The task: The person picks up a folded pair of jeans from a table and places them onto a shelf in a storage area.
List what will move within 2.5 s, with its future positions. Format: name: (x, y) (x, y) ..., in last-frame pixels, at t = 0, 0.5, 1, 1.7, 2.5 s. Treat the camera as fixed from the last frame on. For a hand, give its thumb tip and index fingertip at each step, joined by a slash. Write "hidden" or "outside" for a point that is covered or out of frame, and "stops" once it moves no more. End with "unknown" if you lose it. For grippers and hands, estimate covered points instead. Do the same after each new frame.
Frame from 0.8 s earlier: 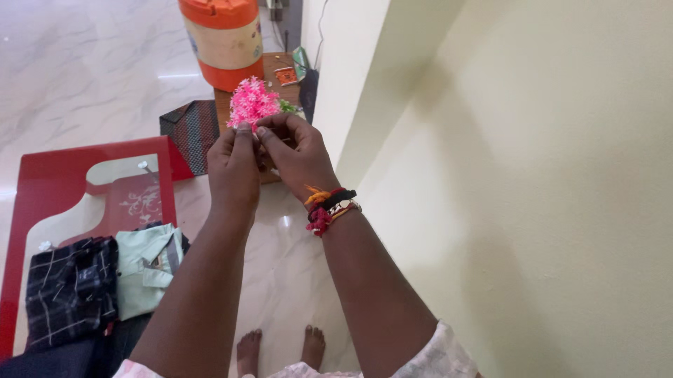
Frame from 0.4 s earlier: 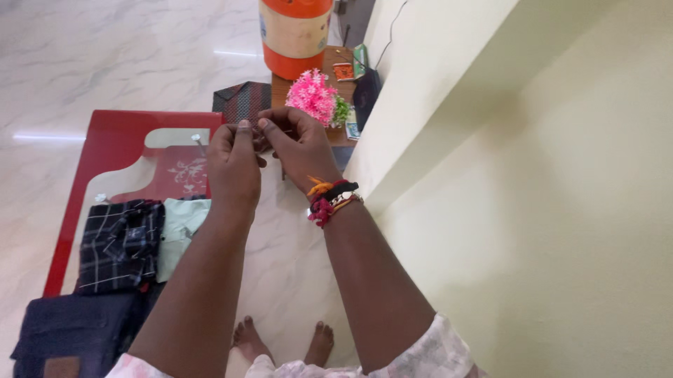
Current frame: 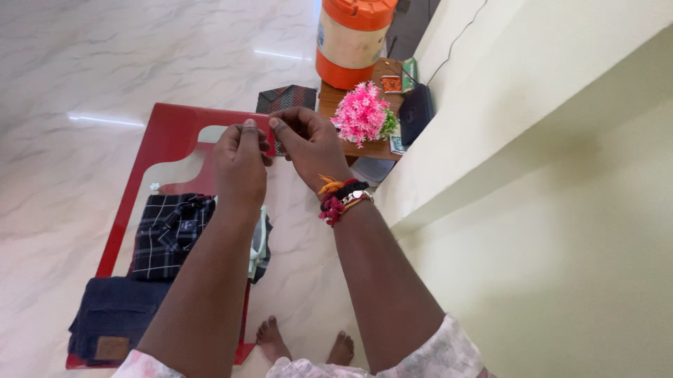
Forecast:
left hand: (249, 121)/(263, 134) (148, 141)/(176, 154) (82, 209)/(115, 206) (54, 276)/(76, 264) (76, 308)/(91, 297)
right hand: (275, 122)/(271, 123) (176, 137)/(177, 134) (105, 178)/(105, 173) (81, 253)/(77, 248) (87, 287)/(87, 280)

